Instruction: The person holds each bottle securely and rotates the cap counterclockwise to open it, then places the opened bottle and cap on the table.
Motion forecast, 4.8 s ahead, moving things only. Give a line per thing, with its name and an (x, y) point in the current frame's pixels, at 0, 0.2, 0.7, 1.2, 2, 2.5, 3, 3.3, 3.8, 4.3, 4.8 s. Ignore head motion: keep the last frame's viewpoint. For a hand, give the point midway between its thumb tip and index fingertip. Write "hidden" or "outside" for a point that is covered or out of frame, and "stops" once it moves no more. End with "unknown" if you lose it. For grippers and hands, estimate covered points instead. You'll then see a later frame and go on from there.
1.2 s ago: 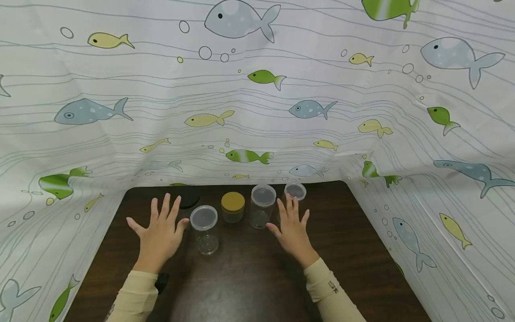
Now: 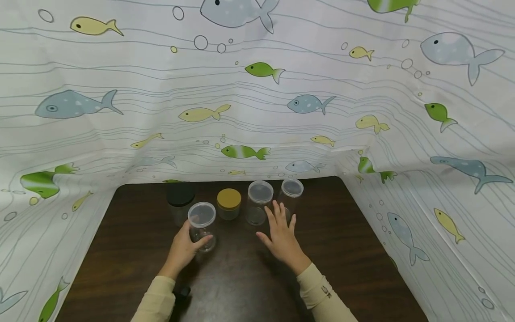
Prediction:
clear plastic jar: (204, 231) (207, 233) (227, 241) (235, 246) (234, 251) (232, 255) (232, 257) (230, 254) (230, 255) (231, 264) (227, 256)
translucent plastic lid: (202, 214) (208, 214) (229, 222) (241, 228) (239, 231) (238, 233) (238, 235) (237, 233) (236, 234) (240, 241) (235, 232)
left hand: (199, 228) (205, 230) (223, 238) (231, 242) (232, 246) (232, 250) (232, 253) (231, 251) (230, 251) (232, 258) (228, 250)

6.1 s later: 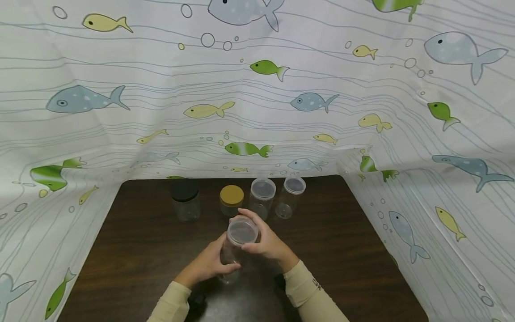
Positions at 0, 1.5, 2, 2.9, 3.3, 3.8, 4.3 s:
clear plastic jar: (234, 254) (235, 246) (230, 252) (229, 251) (231, 248) (231, 251) (231, 268)
left hand: (234, 248) (233, 242) (231, 247) (229, 246) (229, 244) (232, 247) (231, 261)

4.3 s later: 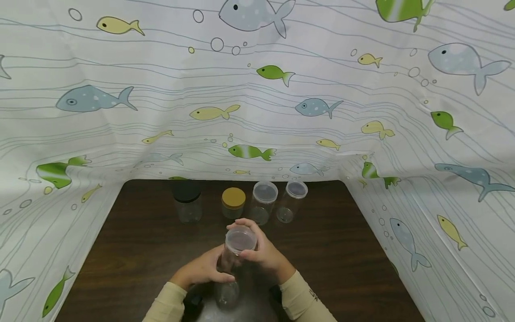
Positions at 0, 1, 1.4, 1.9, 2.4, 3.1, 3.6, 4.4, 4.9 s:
clear plastic jar: (233, 270) (230, 264) (232, 254) (232, 258) (234, 272) (229, 255) (231, 256) (233, 282) (226, 264)
translucent plastic lid: (241, 240) (236, 234) (242, 231) (240, 233) (242, 243) (234, 229) (240, 234) (240, 247) (229, 232)
left hand: (233, 264) (229, 255) (233, 251) (233, 252) (234, 267) (230, 251) (230, 253) (235, 276) (226, 256)
right hand: (232, 238) (242, 231) (238, 232) (231, 231) (234, 241) (240, 226) (232, 228) (234, 243) (238, 231)

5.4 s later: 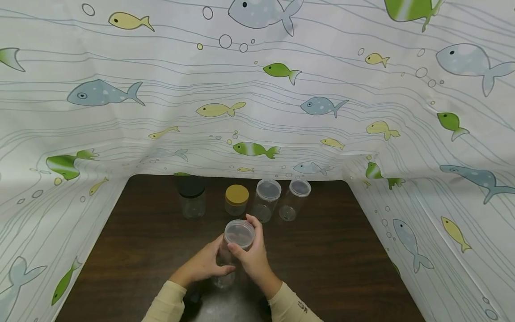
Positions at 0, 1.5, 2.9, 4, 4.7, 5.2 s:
clear plastic jar: (231, 258) (226, 252) (217, 235) (216, 231) stops
translucent plastic lid: (240, 233) (262, 222) (272, 232) (278, 242) stops
left hand: (231, 251) (227, 249) (215, 236) (213, 232) (212, 231) (208, 231)
right hand: (233, 230) (263, 215) (265, 230) (271, 242) (270, 243) (274, 238)

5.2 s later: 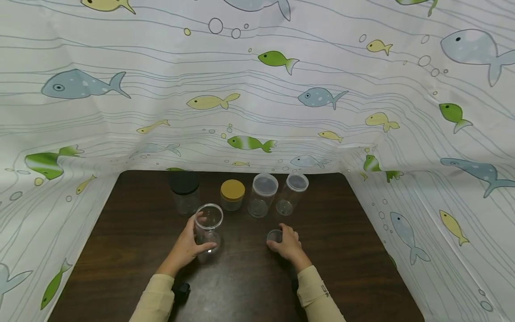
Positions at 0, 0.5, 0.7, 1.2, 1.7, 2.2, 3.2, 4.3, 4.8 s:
clear plastic jar: (291, 196) (291, 196) (290, 197) (290, 197) (291, 196) (295, 202) (253, 221) (228, 238) (228, 247)
translucent plastic lid: (298, 182) (298, 182) (297, 183) (297, 182) (298, 182) (298, 185) (241, 207) (211, 230) (212, 239)
left hand: (203, 229) (198, 232) (197, 232) (199, 231) (200, 232) (195, 230) (197, 216) (216, 232) (216, 241)
right hand: (270, 234) (289, 212) (292, 205) (289, 199) (289, 199) (294, 206) (251, 225) (226, 244) (223, 251)

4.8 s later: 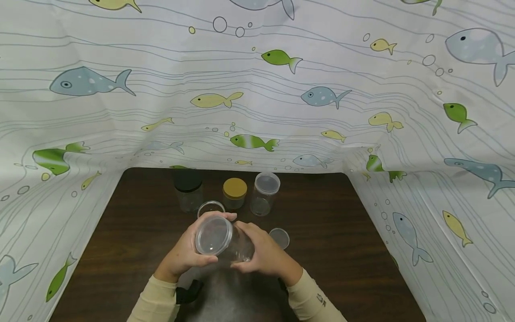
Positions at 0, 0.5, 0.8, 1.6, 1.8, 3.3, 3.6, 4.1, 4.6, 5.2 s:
clear plastic jar: (230, 244) (229, 247) (229, 245) (234, 245) (234, 246) (235, 250) (238, 244) (238, 239) stops
translucent plastic lid: (214, 235) (216, 237) (216, 235) (217, 234) (218, 235) (218, 242) (223, 234) (226, 225) stops
left hand: (219, 238) (222, 240) (223, 237) (223, 235) (223, 235) (221, 239) (226, 235) (224, 227) (220, 226) (219, 229)
right hand: (225, 248) (224, 252) (225, 251) (229, 248) (230, 249) (232, 257) (234, 252) (237, 247) stops

